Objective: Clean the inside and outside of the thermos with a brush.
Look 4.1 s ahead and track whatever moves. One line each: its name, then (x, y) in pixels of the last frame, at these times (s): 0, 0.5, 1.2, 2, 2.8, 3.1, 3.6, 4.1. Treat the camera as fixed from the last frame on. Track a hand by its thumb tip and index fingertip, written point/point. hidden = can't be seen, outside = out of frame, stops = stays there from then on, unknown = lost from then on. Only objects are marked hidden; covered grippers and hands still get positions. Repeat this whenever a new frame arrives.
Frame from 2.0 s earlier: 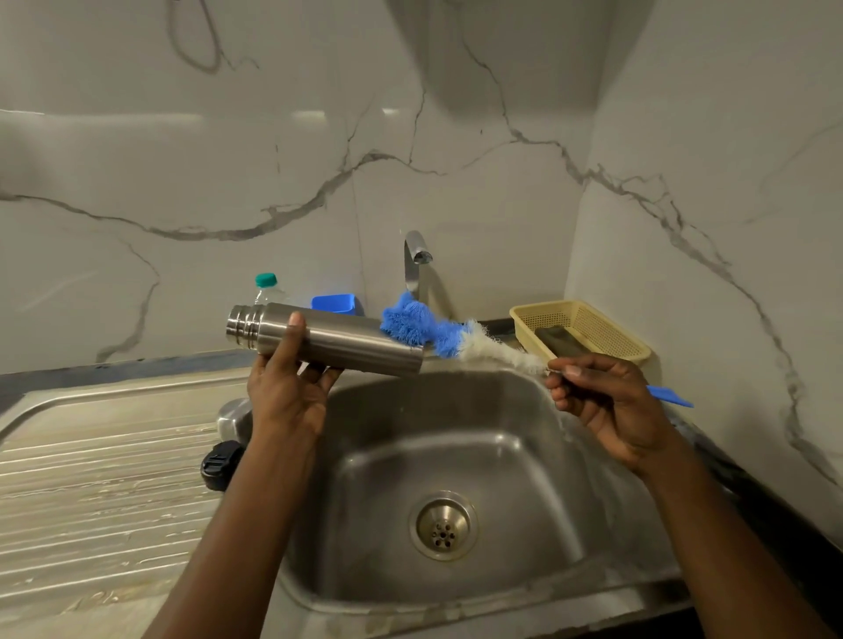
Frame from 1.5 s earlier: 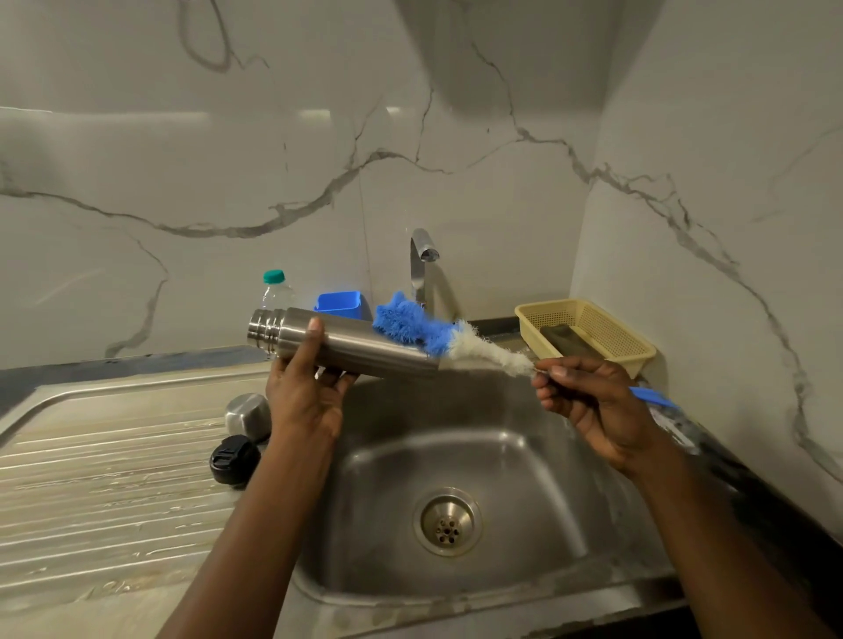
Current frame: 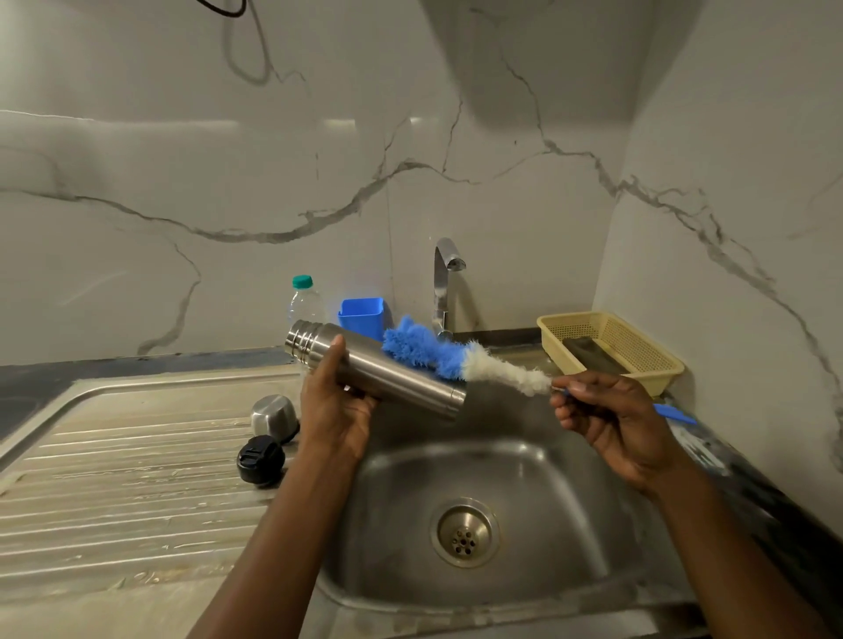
stainless steel thermos: (377, 369) (389, 369) (398, 385) (414, 404) (425, 417) (424, 409) (421, 405) (406, 394)
blue and white bottle brush: (524, 379) (527, 377) (523, 368) (513, 367) (503, 366) (498, 363) (506, 364) (517, 375)
left hand: (347, 342)/(345, 346) (358, 338)/(356, 339) (369, 345)/(366, 340) (391, 360)/(387, 351) (406, 358)/(399, 355) (396, 355)/(390, 348) (390, 353)/(389, 348) (373, 346)/(372, 348)
right hand: (576, 388)/(555, 384) (578, 389)/(559, 384) (574, 379)/(555, 374) (562, 379)/(541, 371) (552, 383)/(533, 371) (545, 385)/(526, 374) (549, 378)/(532, 371) (563, 383)/(542, 376)

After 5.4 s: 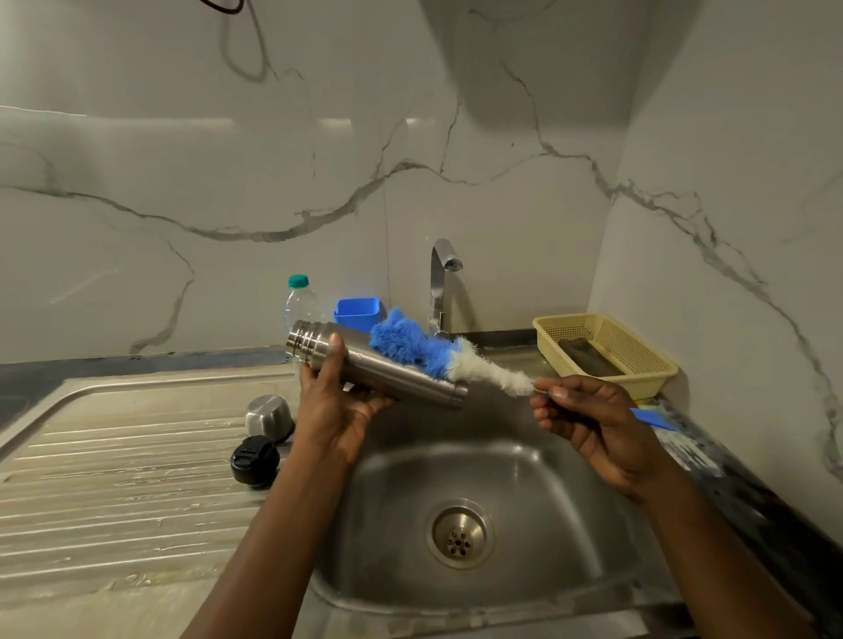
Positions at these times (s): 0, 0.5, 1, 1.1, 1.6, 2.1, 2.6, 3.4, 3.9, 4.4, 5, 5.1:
stainless steel thermos: (377, 365) (360, 359) (342, 351) (346, 351) (348, 358) (345, 355) (346, 357) (370, 368) (400, 384) (403, 402) (413, 410) (415, 414)
blue and white bottle brush: (508, 381) (522, 380) (560, 374) (548, 375) (528, 385) (555, 372) (546, 375) (520, 381) (501, 374) (511, 368) (501, 363) (496, 367)
left hand: (347, 344)/(337, 342) (323, 340)/(318, 341) (308, 337)/(302, 337) (314, 336)/(307, 335) (313, 342)/(307, 345) (311, 340)/(306, 344) (308, 340)/(322, 341) (326, 340)/(333, 343) (357, 343)/(363, 339) (373, 346)/(374, 351) (384, 351)/(386, 351) (383, 350)/(386, 350)
right hand: (562, 400)/(537, 389) (575, 399)/(549, 385) (606, 383)/(596, 382) (594, 390)/(581, 386) (574, 403)/(559, 395) (604, 381)/(592, 377) (593, 389)/(578, 385) (566, 390)/(550, 387) (548, 390)/(528, 383) (560, 384)/(542, 375) (545, 384)/(527, 372) (542, 383)/(525, 373)

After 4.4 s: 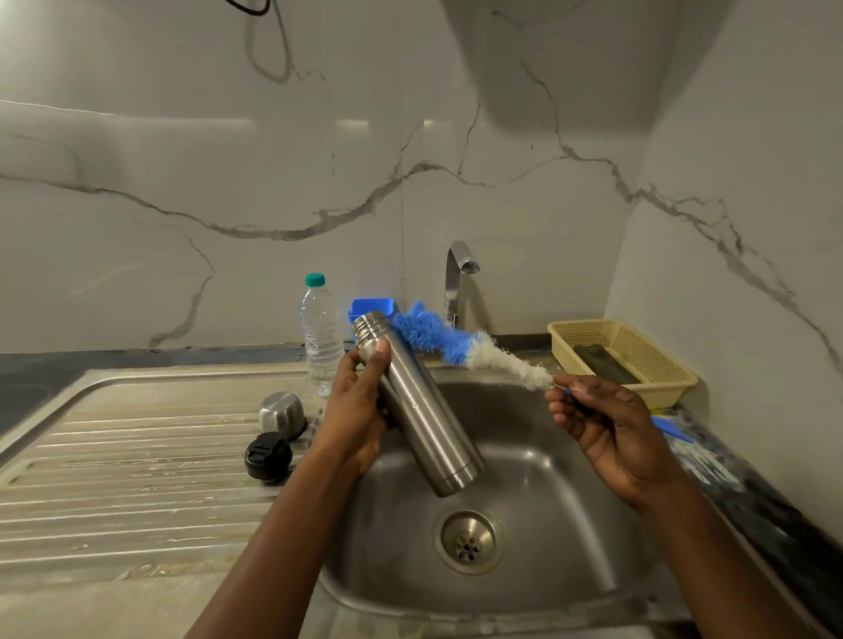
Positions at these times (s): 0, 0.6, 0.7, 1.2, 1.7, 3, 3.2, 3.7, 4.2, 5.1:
stainless steel thermos: (416, 403) (427, 412) (428, 416) (419, 419) (415, 412) (360, 362) (364, 365) (351, 362) (334, 358) (350, 365)
blue and white bottle brush: (527, 373) (517, 367) (512, 371) (525, 374) (525, 377) (552, 388) (526, 387) (541, 389) (550, 389) (552, 388)
left hand: (388, 346)/(388, 351) (399, 351)/(400, 352) (398, 351)/(401, 351) (404, 359)/(403, 354) (393, 360)/(395, 356) (326, 339)/(319, 343) (330, 342)/(322, 346) (316, 339)/(310, 342) (296, 343)/(291, 352) (303, 341)/(316, 335)
right hand: (577, 390)/(559, 381) (561, 390)/(544, 378) (559, 389)/(541, 378) (573, 389)/(554, 378) (573, 393)/(553, 383) (600, 403)/(580, 394) (575, 403)/(553, 395) (592, 402)/(572, 396) (602, 401)/(588, 397) (600, 399)/(583, 395)

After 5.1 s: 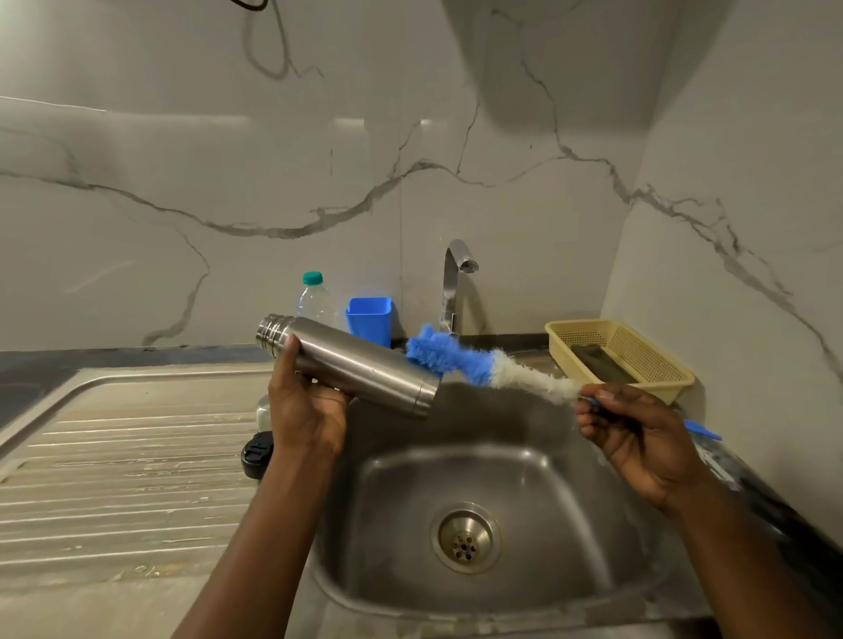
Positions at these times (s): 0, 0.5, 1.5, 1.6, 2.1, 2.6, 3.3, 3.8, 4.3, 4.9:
stainless steel thermos: (348, 364) (374, 385) (407, 406) (403, 411) (409, 416) (408, 414) (413, 411) (402, 392) (367, 366) (361, 365)
blue and white bottle brush: (551, 387) (519, 391) (526, 374) (531, 374) (516, 372) (519, 378) (521, 372) (529, 385) (541, 390) (531, 391)
left hand: (301, 340)/(313, 333) (331, 336)/(329, 348) (379, 340)/(386, 344) (380, 341)/(388, 347) (386, 346)/(394, 349) (384, 348)/(382, 351) (381, 346)/(389, 349) (357, 344)/(366, 346) (322, 335)/(327, 335) (312, 337)/(319, 337)
right hand: (599, 399)/(582, 394) (569, 405)/(548, 401) (571, 391)/(550, 381) (579, 391)/(556, 380) (561, 395)/(543, 382) (565, 391)/(547, 382) (568, 390)/(547, 379) (577, 396)/(557, 387) (590, 401)/(572, 394) (578, 410)/(557, 402)

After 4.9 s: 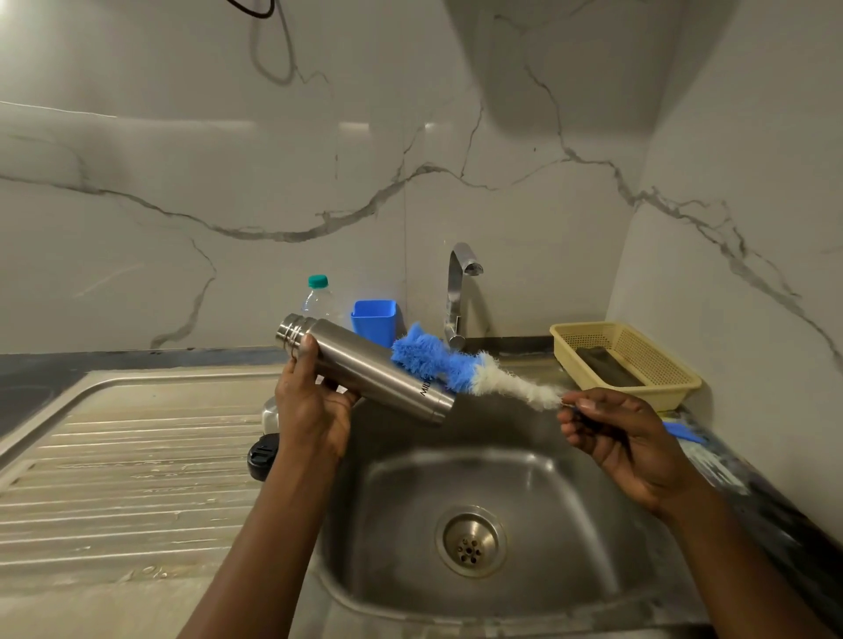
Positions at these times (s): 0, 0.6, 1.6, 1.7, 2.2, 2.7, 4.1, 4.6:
stainless steel thermos: (366, 368) (348, 364) (359, 376) (365, 381) (386, 392) (401, 406) (424, 423) (426, 409)
blue and white bottle brush: (536, 394) (567, 394) (538, 399) (526, 397) (525, 399) (532, 390) (525, 379) (524, 383)
left hand: (318, 340)/(324, 340) (299, 342)/(305, 341) (302, 343)/(319, 339) (307, 344)/(323, 343) (354, 332)/(341, 344) (364, 342)/(372, 348) (393, 356)/(399, 356) (382, 353)/(385, 351)
right hand: (584, 413)/(562, 405) (615, 404)/(600, 400) (582, 407)/(566, 406) (582, 418)/(553, 406) (583, 419)/(552, 406) (575, 402)/(557, 396) (570, 395)/(551, 387) (568, 396)/(546, 390)

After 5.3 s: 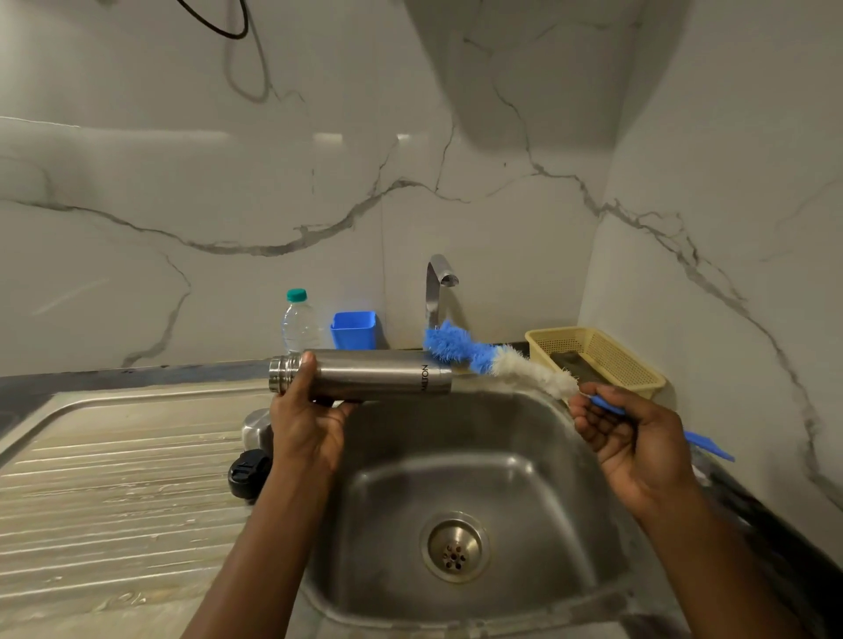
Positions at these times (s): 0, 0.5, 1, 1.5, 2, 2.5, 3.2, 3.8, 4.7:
stainless steel thermos: (361, 374) (363, 370) (371, 374) (356, 374) (361, 373) (364, 373) (358, 374) (363, 371) (358, 394)
blue and white bottle brush: (558, 385) (560, 418) (541, 410) (544, 415) (553, 405) (544, 414) (544, 421) (536, 403) (355, 241)
left hand: (318, 354)/(317, 358) (325, 355)/(315, 353) (332, 359)/(319, 359) (319, 358)/(312, 360) (326, 360)/(318, 358) (325, 360)/(317, 357) (319, 360)/(314, 361) (324, 358)/(315, 358) (348, 361)/(314, 370)
right hand: (600, 393)/(584, 392) (590, 425)/(577, 420) (562, 414)/(548, 409) (571, 421)/(554, 417) (578, 412)/(560, 406) (571, 422)/(550, 415) (571, 426)/(550, 420) (561, 407)/(544, 404) (363, 216)/(364, 229)

